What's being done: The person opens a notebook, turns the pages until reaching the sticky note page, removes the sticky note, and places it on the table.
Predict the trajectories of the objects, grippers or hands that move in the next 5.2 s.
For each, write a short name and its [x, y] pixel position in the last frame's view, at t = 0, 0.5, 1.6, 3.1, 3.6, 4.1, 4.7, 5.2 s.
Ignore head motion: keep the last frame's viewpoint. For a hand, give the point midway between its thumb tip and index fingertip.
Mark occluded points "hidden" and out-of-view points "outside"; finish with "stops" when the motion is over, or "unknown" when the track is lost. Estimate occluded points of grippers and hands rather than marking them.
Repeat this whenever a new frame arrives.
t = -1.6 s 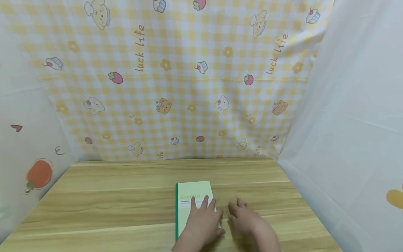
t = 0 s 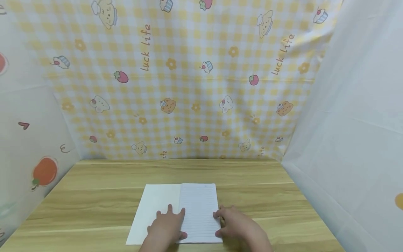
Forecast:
left hand: [183, 226] [188, 229] [184, 226] [177, 227] [183, 226] [184, 228] [174, 222] [180, 234]
right hand: [212, 228] [212, 219] [213, 225] [214, 222] [213, 227] [212, 214] [216, 211] [213, 215]

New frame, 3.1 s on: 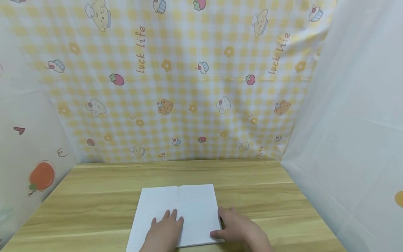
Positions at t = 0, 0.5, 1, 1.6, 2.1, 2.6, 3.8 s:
blue sticky note: hidden hidden hidden [195, 214] [195, 214] hidden [233, 199]
right hand: [212, 224] [212, 229] [211, 216] [215, 213] [211, 217] [181, 215] [236, 201]

